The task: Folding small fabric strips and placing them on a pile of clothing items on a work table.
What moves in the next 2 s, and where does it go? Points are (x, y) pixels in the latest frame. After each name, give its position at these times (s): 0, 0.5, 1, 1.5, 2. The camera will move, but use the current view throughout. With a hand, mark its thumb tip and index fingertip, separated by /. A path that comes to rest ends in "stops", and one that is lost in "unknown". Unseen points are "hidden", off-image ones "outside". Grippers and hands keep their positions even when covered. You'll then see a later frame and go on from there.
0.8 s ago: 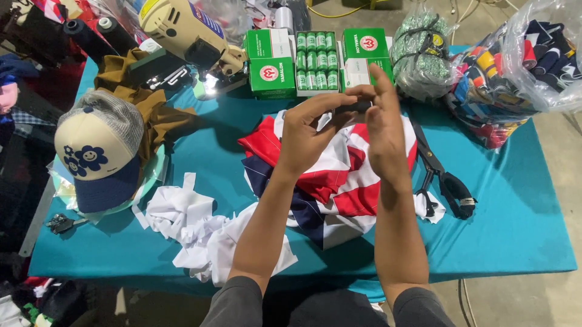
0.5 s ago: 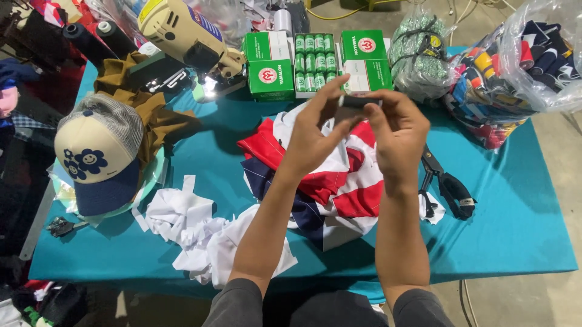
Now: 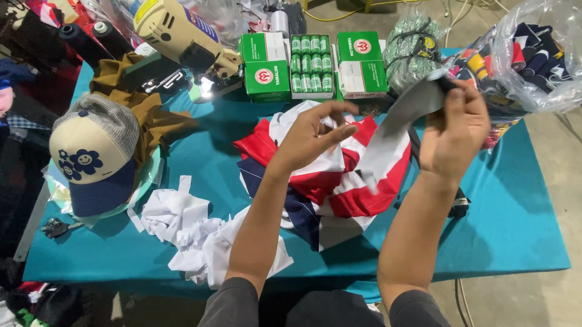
rolled black and grey fabric strip: (409, 107) (386, 127) (371, 126) (405, 101) (449, 100)
left hand: (356, 132)/(356, 112) (365, 145)/(371, 139) (376, 153)/(374, 139) (329, 125)/(326, 133) (271, 83)/(280, 78)
right hand: (450, 93)/(451, 85) (458, 93)/(452, 88) (397, 113)/(395, 104) (494, 100)/(494, 88) (500, 99)/(504, 93)

